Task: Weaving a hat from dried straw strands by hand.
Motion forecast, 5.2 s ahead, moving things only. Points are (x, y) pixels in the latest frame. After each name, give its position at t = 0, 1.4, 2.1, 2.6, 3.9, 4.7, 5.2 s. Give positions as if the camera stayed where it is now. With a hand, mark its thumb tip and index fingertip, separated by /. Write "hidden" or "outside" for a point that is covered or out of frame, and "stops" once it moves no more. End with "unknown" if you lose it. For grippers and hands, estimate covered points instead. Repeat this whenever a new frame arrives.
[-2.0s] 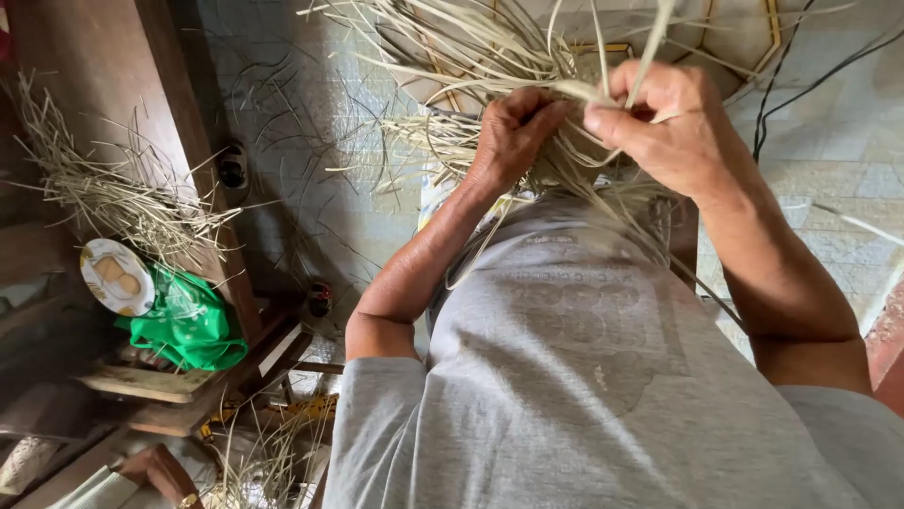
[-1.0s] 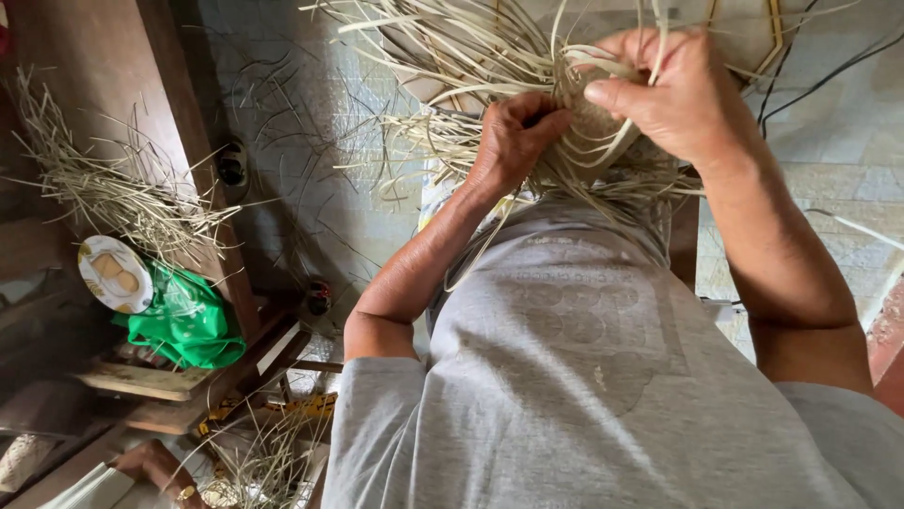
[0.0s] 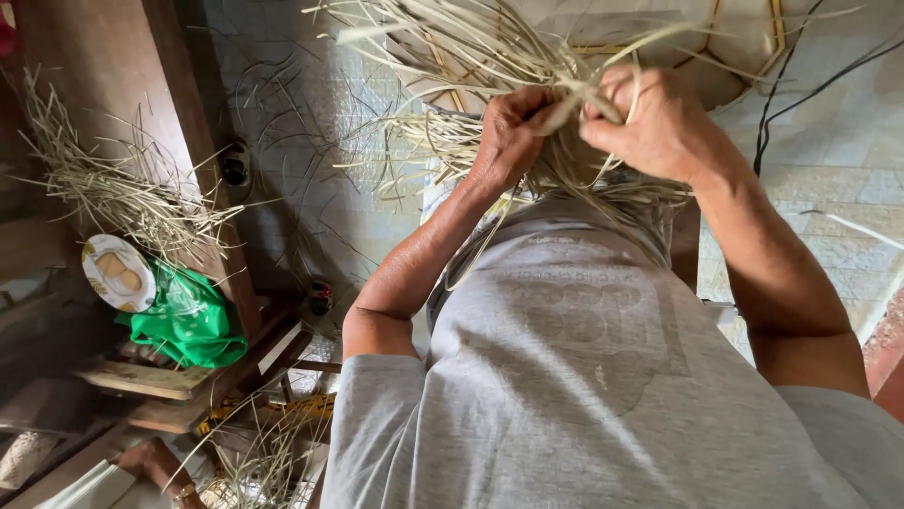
left hand: (563, 111)/(570, 104) (510, 79)/(496, 108) (570, 125)/(562, 125) (562, 134)/(556, 126) (560, 129)/(548, 120) (532, 133)/(517, 140) (531, 113)/(536, 92)
right hand: (595, 127)/(603, 134) (569, 176)/(593, 195) (563, 187)/(588, 196) (567, 189)/(588, 195) (571, 123)/(565, 119) (577, 137)/(586, 139) (563, 149)/(567, 160)

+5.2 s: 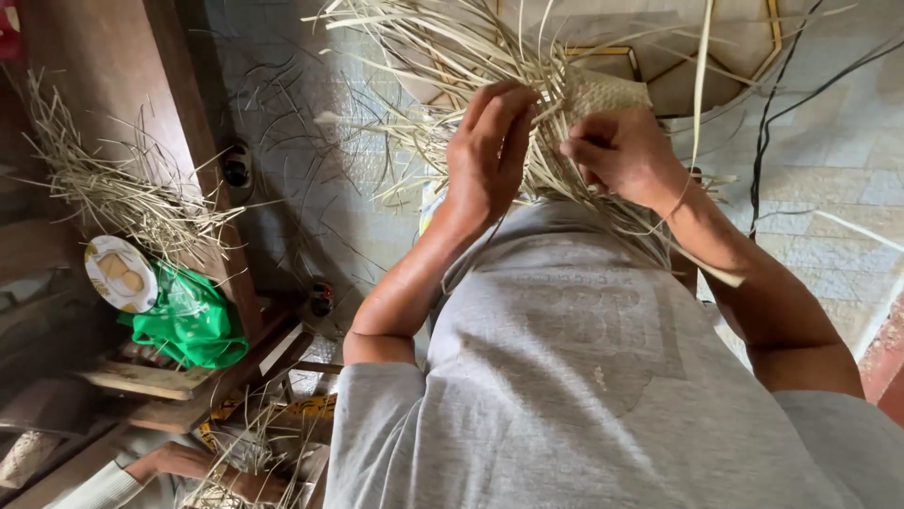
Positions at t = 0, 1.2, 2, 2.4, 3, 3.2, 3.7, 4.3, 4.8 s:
partly woven straw hat with loose strands: (568, 119) (554, 133) (563, 137) (562, 133) (569, 126) (570, 128) (569, 132) (567, 128) (571, 124)
left hand: (529, 115)/(534, 94) (542, 139)/(543, 136) (548, 134)/(558, 126) (547, 126)/(555, 125) (556, 132)/(562, 123) (556, 132)/(561, 121) (556, 140)/(564, 133) (559, 122)/(561, 129) (556, 122)/(561, 130)
right hand: (562, 151)/(567, 161) (547, 123)/(543, 117) (550, 101)/(553, 105) (552, 136)/(558, 144) (581, 154)/(579, 148) (585, 137)/(562, 135) (572, 112)/(564, 102) (589, 145)/(584, 150) (581, 154)/(601, 153)

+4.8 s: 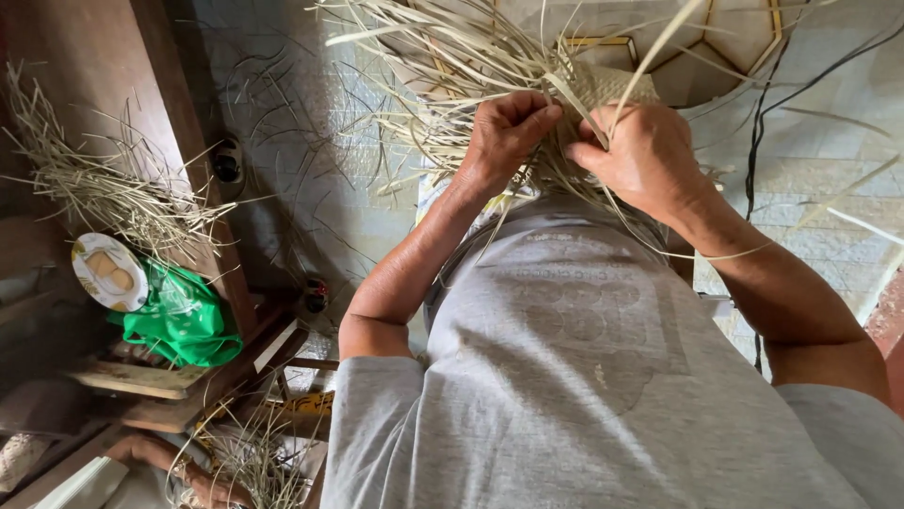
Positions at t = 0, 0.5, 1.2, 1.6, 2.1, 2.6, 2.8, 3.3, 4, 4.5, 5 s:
left hand: (554, 114)/(559, 122) (564, 123)/(553, 130) (557, 100)/(563, 116) (566, 112)/(571, 114) (568, 124)/(564, 124) (561, 111)/(562, 117) (564, 115)/(567, 106) (566, 116)/(569, 112) (569, 115)/(566, 106) (571, 110)/(559, 77) (569, 118)/(565, 86)
right hand: (579, 147)/(599, 146) (591, 105)/(560, 103) (574, 142)/(577, 137) (594, 147)/(590, 151) (599, 110)/(600, 138) (583, 97)/(578, 94) (569, 87)/(593, 90) (568, 85)/(585, 84) (791, 28)/(618, 90) (744, 59)/(623, 54) (564, 166)/(566, 172)

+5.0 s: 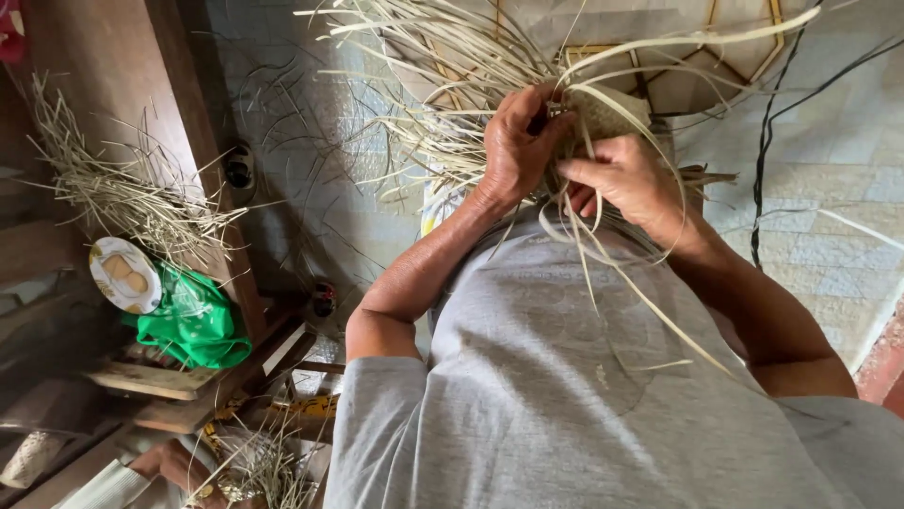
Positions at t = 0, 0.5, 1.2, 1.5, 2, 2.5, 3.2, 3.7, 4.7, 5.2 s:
left hand: (569, 124)/(564, 94) (475, 7)/outside (562, 131)/(549, 154) (560, 117)/(564, 112) (558, 117)/(554, 117) (555, 103)/(554, 116) (539, 119)/(530, 120) (541, 102)/(555, 87) (538, 140)/(542, 140) (541, 141)/(548, 137)
right hand: (564, 172)/(566, 178) (560, 181)/(562, 183) (631, 63)/(657, 11) (581, 130)/(575, 105) (577, 114)/(564, 100) (568, 115)/(574, 113) (593, 104)/(595, 100) (563, 146)/(568, 156) (572, 115)/(569, 116) (551, 117)/(546, 104)

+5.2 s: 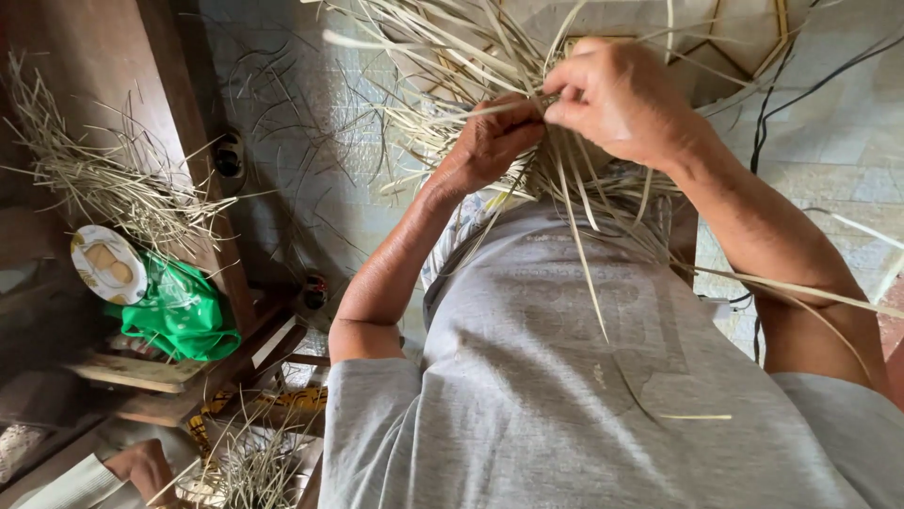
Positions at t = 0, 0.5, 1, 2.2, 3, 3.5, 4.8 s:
partly woven straw hat with loose strands: (559, 124) (557, 127) (555, 127) (564, 127) (572, 125) stops
left hand: (544, 133)/(552, 130) (552, 127)/(538, 146) (545, 133)/(525, 144) (552, 120)/(557, 122) (562, 127)/(563, 115) (562, 121)/(571, 111) (565, 129)/(561, 132)
right hand: (556, 108)/(551, 95) (543, 115)/(508, 83) (546, 109)/(548, 102) (572, 131)/(569, 133) (592, 110)/(571, 106) (572, 101)/(566, 89) (599, 92)/(571, 75)

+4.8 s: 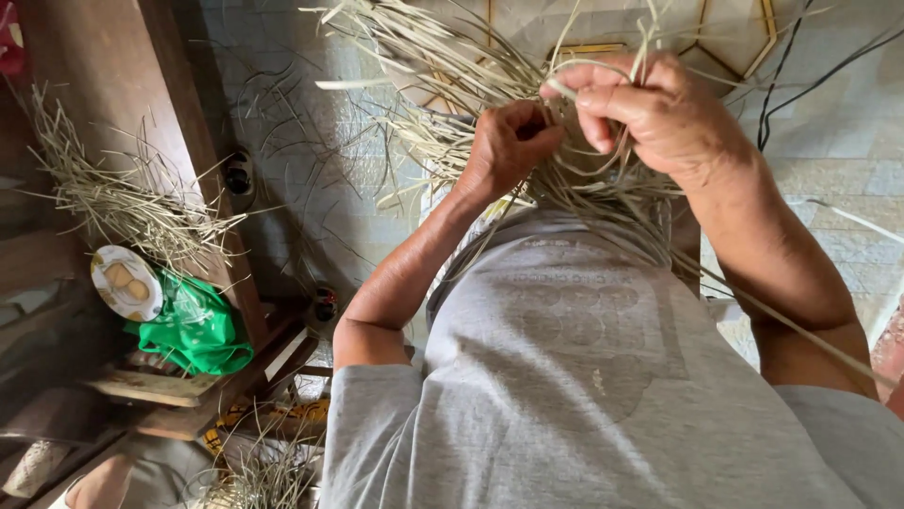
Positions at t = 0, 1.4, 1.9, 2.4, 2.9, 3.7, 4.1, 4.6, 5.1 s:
left hand: (556, 136)/(553, 140) (559, 125)/(557, 132) (568, 131)/(564, 135) (561, 125)/(556, 120) (556, 108)/(562, 114) (568, 109)/(558, 122) (567, 112)/(561, 96) (541, 115)/(531, 120) (560, 122)/(552, 147)
right hand: (586, 99)/(557, 85) (584, 136)/(592, 122) (592, 109)/(568, 99) (571, 104)/(604, 112) (570, 130)/(579, 118) (836, 4)/(607, 62) (567, 168)/(578, 185) (566, 175)/(578, 194) (564, 180)/(567, 191)

